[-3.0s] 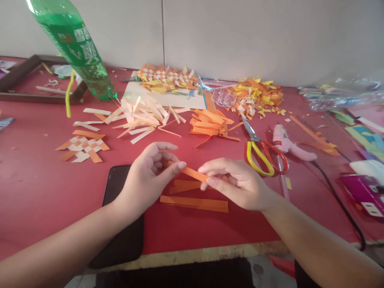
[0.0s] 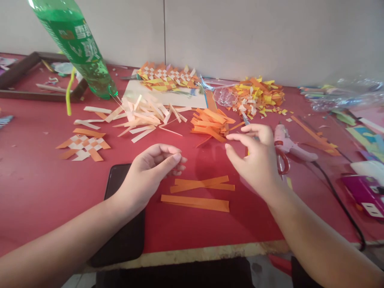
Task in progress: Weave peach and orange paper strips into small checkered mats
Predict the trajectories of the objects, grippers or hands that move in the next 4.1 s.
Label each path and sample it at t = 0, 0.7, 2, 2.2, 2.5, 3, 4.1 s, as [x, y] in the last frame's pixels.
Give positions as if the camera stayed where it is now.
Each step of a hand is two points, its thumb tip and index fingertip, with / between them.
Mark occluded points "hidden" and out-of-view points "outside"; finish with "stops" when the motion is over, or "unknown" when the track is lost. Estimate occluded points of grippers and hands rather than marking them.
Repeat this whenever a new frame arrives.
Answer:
orange paper strip: [200, 183] [195, 189] [205, 195] [199, 174] [196, 176] [198, 175] [201, 166]
left hand: [181, 154]/[177, 156] [187, 163]/[183, 161] [189, 162]/[182, 157] [190, 159]/[186, 158] [194, 171]/[193, 166] [195, 171]/[191, 165] [188, 159]/[184, 167]
right hand: [228, 144]/[225, 142] [199, 185]/[200, 188] [213, 190]/[197, 197] [209, 188]/[210, 195] [201, 182]/[212, 178] [200, 181]/[210, 169] [210, 166]/[219, 164]

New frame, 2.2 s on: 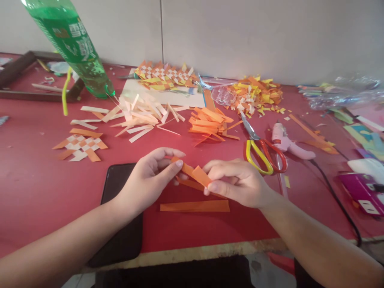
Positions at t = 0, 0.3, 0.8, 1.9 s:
orange paper strip: [195, 174] [192, 175] [194, 174] [197, 166]
left hand: [187, 159]/[183, 157] [191, 170]/[191, 166] [192, 170]/[189, 165] [186, 158]/[181, 166]
right hand: [207, 188]/[207, 194] [199, 181]/[210, 178] [198, 180]/[207, 169] [208, 166]/[217, 163]

